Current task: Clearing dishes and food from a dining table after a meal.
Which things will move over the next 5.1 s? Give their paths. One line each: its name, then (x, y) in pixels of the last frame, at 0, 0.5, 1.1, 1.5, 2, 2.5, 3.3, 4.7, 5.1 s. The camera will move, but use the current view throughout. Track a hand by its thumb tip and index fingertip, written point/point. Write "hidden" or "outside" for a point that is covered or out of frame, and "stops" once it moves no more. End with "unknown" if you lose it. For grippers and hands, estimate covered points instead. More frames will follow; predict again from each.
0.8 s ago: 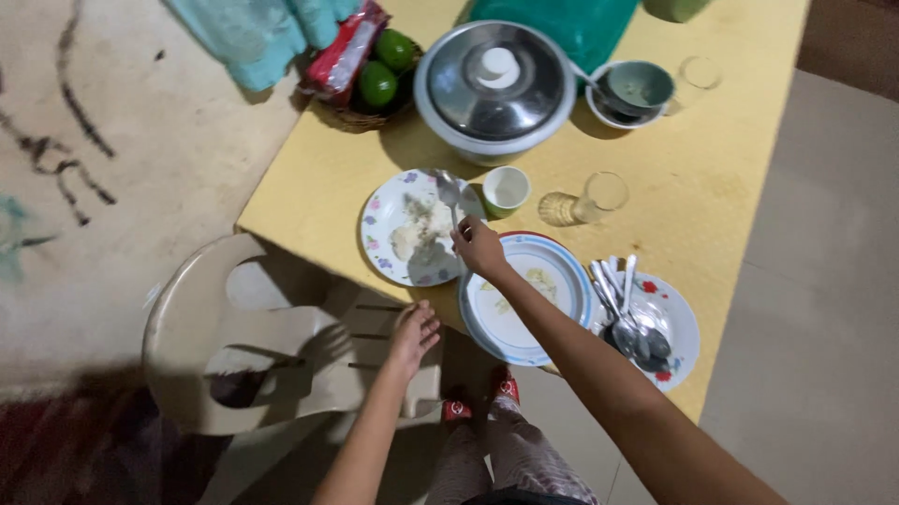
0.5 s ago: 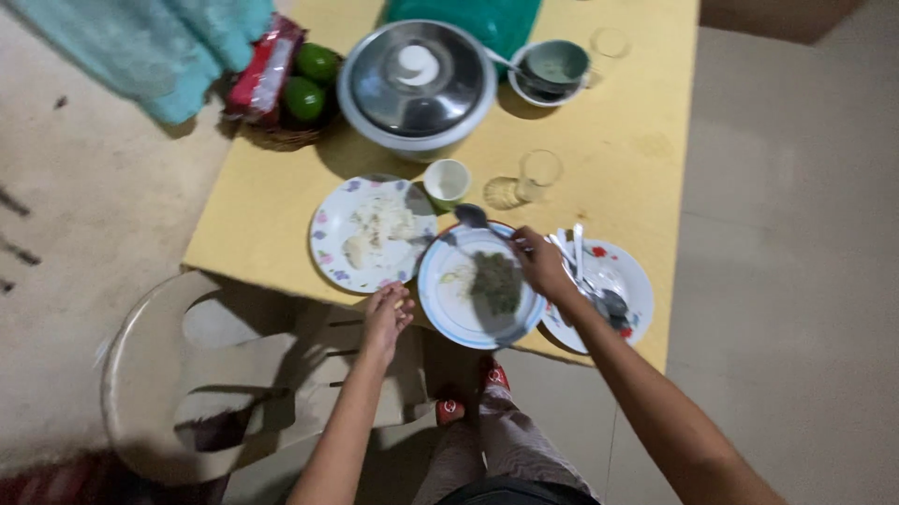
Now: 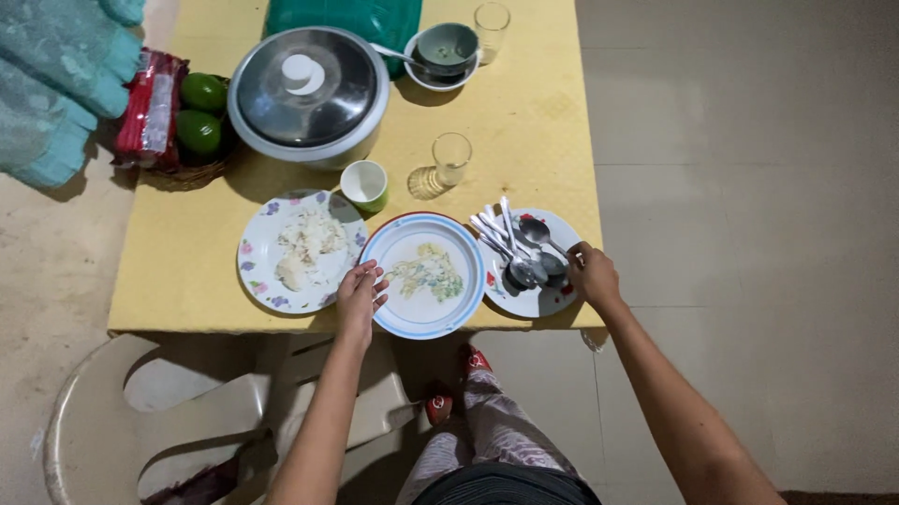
floral plate with leftover rice: (302, 251) (302, 251) (302, 251) (302, 251) (293, 267) (251, 281) (392, 278) (441, 268) (440, 259)
left hand: (371, 271)/(375, 264) (375, 265)/(377, 257) (268, 294)/(265, 289) (253, 307)/(228, 304) (262, 304)/(259, 299) (215, 330)/(207, 325) (337, 310)/(330, 300) (390, 291)/(387, 302) (384, 281)/(387, 289)
right hand: (568, 256)/(571, 253) (563, 263)/(568, 245) (376, 237)/(372, 227) (346, 249)/(339, 216) (344, 246)/(331, 208) (300, 249)/(296, 220) (443, 256)/(448, 227) (446, 208)/(453, 192) (437, 202)/(452, 204)

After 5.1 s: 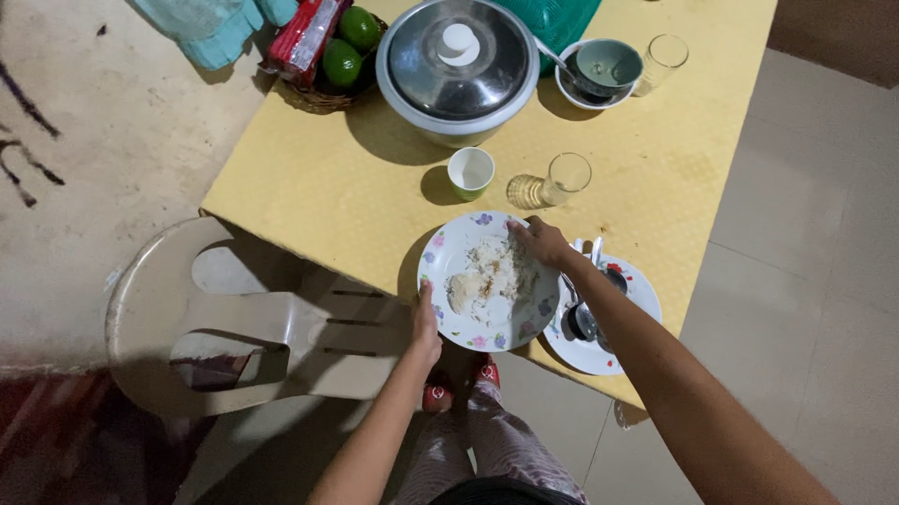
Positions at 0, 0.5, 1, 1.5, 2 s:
floral plate with leftover rice: (489, 281) (469, 277) (372, 339) outside outside
left hand: (427, 280)/(427, 286) (403, 272)/(412, 278) (285, 351)/(313, 334) outside outside
right hand: (509, 224)/(522, 228) (495, 222)/(513, 232) (390, 278)/(410, 266) (134, 448)/(181, 410) outside

